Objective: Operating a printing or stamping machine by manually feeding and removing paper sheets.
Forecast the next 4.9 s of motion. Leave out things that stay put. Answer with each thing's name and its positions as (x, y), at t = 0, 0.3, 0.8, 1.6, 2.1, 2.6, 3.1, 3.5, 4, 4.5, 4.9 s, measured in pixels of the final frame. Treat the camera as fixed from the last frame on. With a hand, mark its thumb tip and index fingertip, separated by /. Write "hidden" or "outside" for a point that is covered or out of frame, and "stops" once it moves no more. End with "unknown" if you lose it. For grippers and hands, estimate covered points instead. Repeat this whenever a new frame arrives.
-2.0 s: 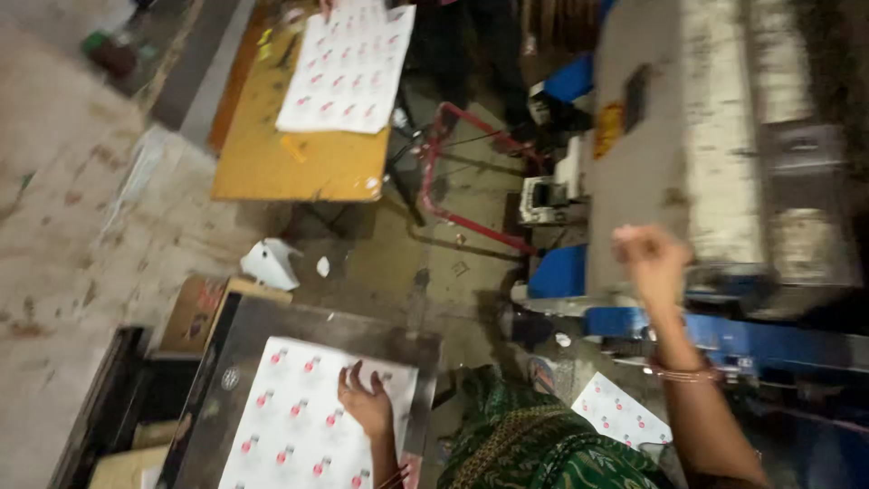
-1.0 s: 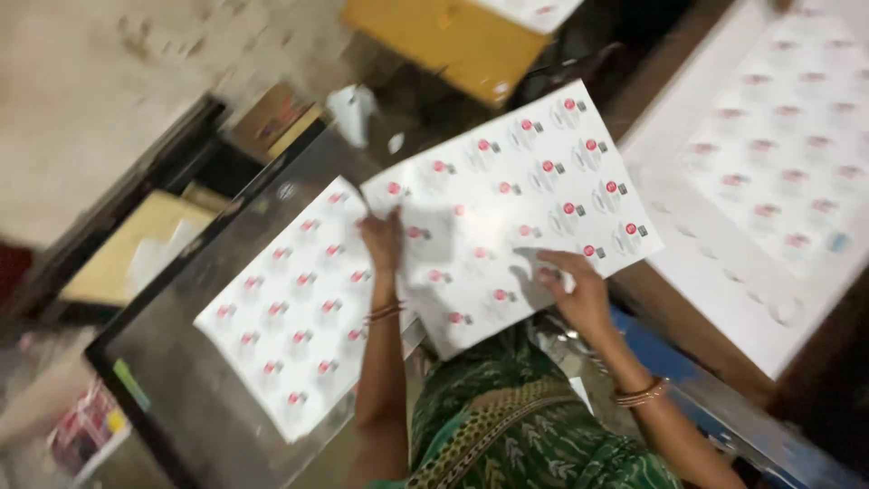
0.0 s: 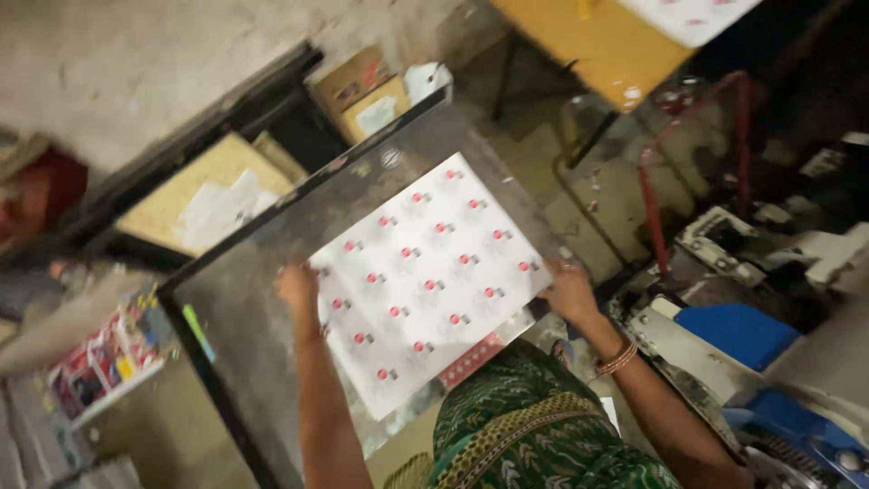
white sheet with red logos: hidden hidden outside (441, 260) (445, 271) (438, 268) (438, 268) (438, 268) (438, 268) hidden hidden
white sheet with red logos: hidden hidden outside hidden hidden hidden outside outside (531, 258) (429, 279) (434, 272)
left hand: (312, 262)/(299, 263) (438, 254)/(428, 242) (560, 263)/(557, 249) (350, 309)/(344, 302) (320, 268)/(310, 255) (391, 250)/(375, 242) (559, 260)/(554, 244) (562, 280)/(555, 263) (415, 281)/(409, 275) (309, 290)/(280, 284) (315, 260)/(312, 250)
right hand: (539, 294)/(548, 258) (784, 461)/(694, 383) outside (545, 301)/(539, 282) (560, 296)/(565, 247) (583, 301)/(590, 277) outside outside (537, 321)/(522, 284) (547, 308)/(536, 247) (543, 291)/(547, 252)

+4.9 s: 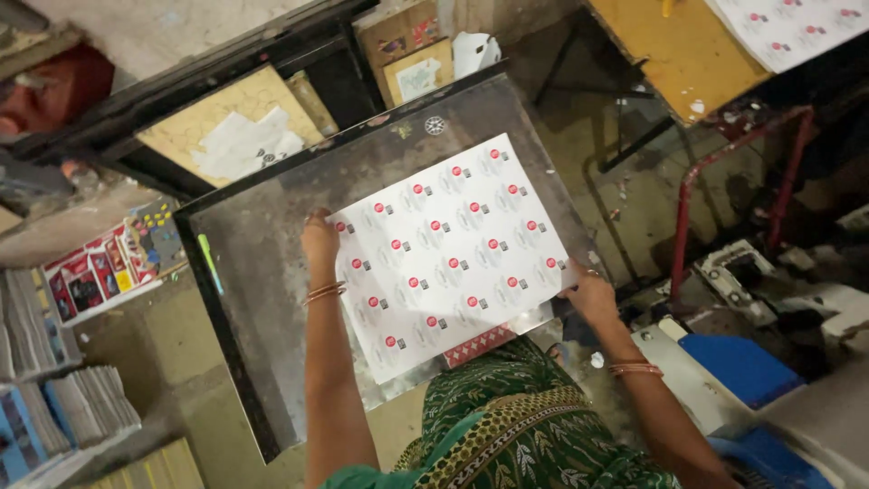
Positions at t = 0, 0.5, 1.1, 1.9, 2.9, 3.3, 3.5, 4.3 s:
white sheet with red logos: (448, 255) (425, 249) (425, 249) (425, 249) (425, 249) (425, 249) (425, 249) hidden
white sheet with red logos: hidden hidden outside outside outside outside outside (487, 273)
left hand: (329, 223)/(327, 212) (508, 264)/(545, 252) (652, 335)/(640, 281) (612, 304)/(610, 298) (594, 279)/(601, 282) (603, 294)/(603, 289) (643, 303)/(638, 288) (339, 271)/(313, 266)
right hand: (560, 295)/(572, 256) (514, 312)/(503, 273) (649, 293)/(625, 244) (577, 342)/(574, 331) outside outside (833, 312)/(855, 317) (547, 313)/(549, 280)

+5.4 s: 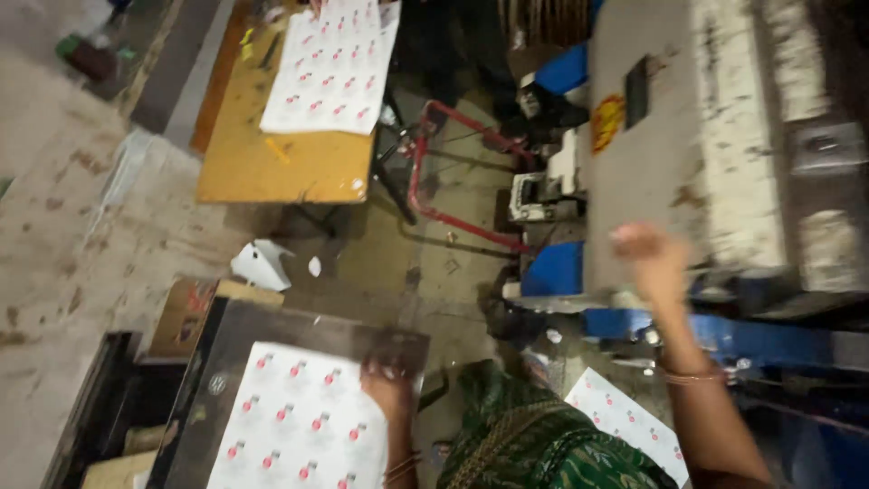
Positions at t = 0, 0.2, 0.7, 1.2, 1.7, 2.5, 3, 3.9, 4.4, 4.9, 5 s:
white sheet with red logos: (393, 60) (393, 60) (587, 177) (299, 373) (261, 474) (332, 395) (332, 395) hidden hidden hidden hidden
white sheet with red logos: (326, 68) (326, 68) (326, 68) hidden hidden hidden (682, 60) (294, 446) (312, 438) (305, 410) (305, 410)
left hand: (397, 360)/(382, 352) (393, 349)/(379, 339) (424, 354)/(400, 338) outside outside (388, 367)/(374, 358) (431, 344)/(420, 327) outside outside (366, 367)/(352, 358) (379, 350)/(365, 341)
right hand: (635, 241)/(629, 239) (817, 139)/(842, 135) (529, 234)/(526, 228) (361, 436)/(338, 410) (406, 372)/(380, 338) (633, 231)/(642, 206) (647, 150)/(654, 142) (386, 405)/(356, 369) (400, 370)/(383, 342) (541, 263)/(542, 265) (645, 206)/(642, 220)

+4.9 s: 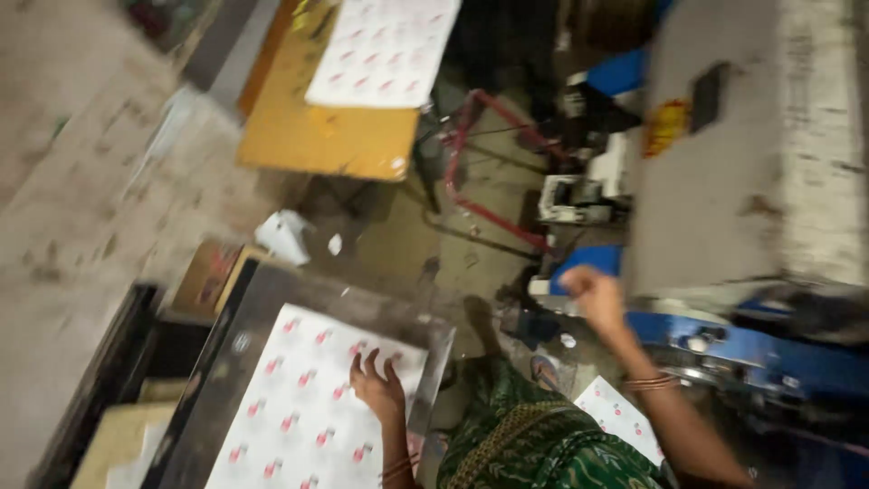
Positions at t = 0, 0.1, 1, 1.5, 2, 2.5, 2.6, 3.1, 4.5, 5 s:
white sheet with red logos: hidden hidden (381, 305) (288, 450) (297, 451) (361, 382) (361, 382) (361, 382) hidden hidden
white sheet with red logos: hidden (406, 37) (406, 37) (406, 37) (406, 37) (406, 37) (406, 37) (655, 142) (327, 427) (358, 398)
left hand: (383, 362)/(371, 351) (397, 347)/(385, 336) (335, 406)/(328, 412) outside (221, 488)/outside (424, 339)/(407, 329) (426, 327)/(407, 317) (472, 312)/(461, 303) (230, 488)/outside (395, 355)/(384, 346)
right hand: (570, 279)/(571, 281) (688, 233)/(682, 246) (429, 396)/(407, 380) (425, 385)/(396, 348) (431, 368)/(417, 335) (623, 262)/(616, 269) (762, 212)/(749, 225) (581, 228)/(589, 220) (407, 371)/(395, 339) (825, 369)/(751, 347)

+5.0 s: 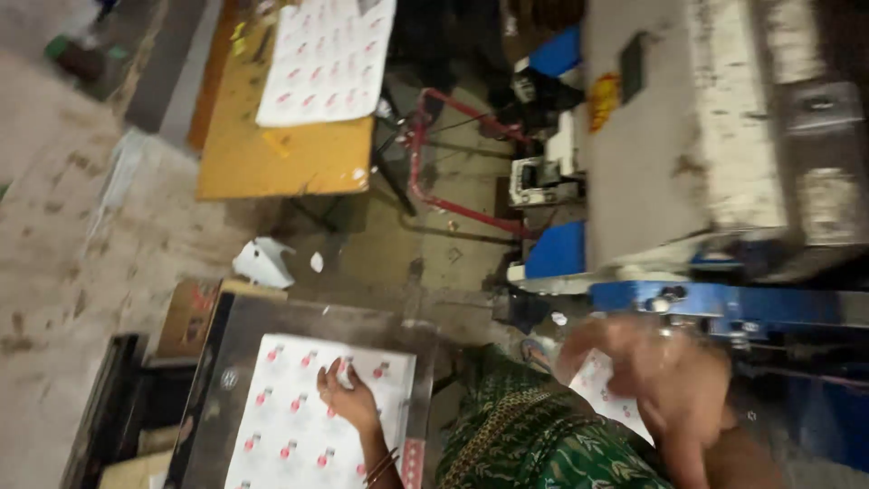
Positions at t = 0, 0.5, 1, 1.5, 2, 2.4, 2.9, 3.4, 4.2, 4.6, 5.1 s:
white sheet with red logos: hidden (591, 103) (325, 363) (307, 456) (322, 449) (321, 406) (321, 406) (321, 406) hidden hidden hidden
white sheet with red logos: (326, 57) (326, 57) (326, 57) hidden hidden hidden (648, 67) (345, 322) (326, 430) (328, 408) (328, 408)
white sheet with red logos: hidden hidden hidden hidden hidden (323, 48) (323, 48) (323, 48) hidden hidden (806, 39)
left hand: (350, 368)/(337, 361) (407, 327)/(394, 317) (275, 461)/(266, 467) outside outside (384, 345)/(364, 336) (434, 307)/(422, 293) (308, 427)/(304, 431) outside (323, 395)/(300, 393) (403, 302)/(394, 295)
right hand: (670, 330)/(617, 317) (552, 188)/(575, 164) (395, 363)/(384, 352) (407, 387)/(370, 349) (411, 376)/(396, 344) (525, 266)/(523, 265) (620, 133)/(641, 122) (410, 353)/(398, 345) (419, 361)/(403, 327) (469, 337)/(459, 320) (806, 95)/(850, 87)

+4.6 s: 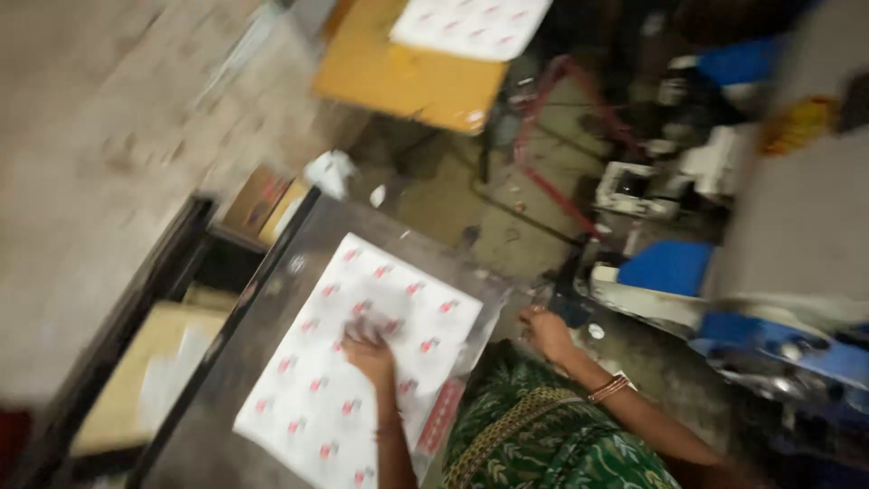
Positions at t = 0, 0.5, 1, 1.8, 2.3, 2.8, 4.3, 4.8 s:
white sheet with red logos: hidden outside (607, 205) (385, 361) (367, 365) (378, 334) (378, 334) hidden
white sheet with red logos: hidden outside outside hidden hidden hidden (643, 227) (328, 350)
left hand: (372, 332)/(352, 323) (475, 274)/(469, 265) (502, 280)/(492, 268) (266, 409)/(249, 418) (292, 376)/(270, 378) (474, 281)/(462, 269) (547, 311)/(519, 273) (272, 406)/(266, 406)
right hand: (525, 331)/(521, 311) outside (545, 260)/(543, 250) (481, 326)/(458, 283) (483, 325)/(476, 300) (839, 244)/(816, 249) (494, 264)/(510, 251) (536, 481)/(502, 476)

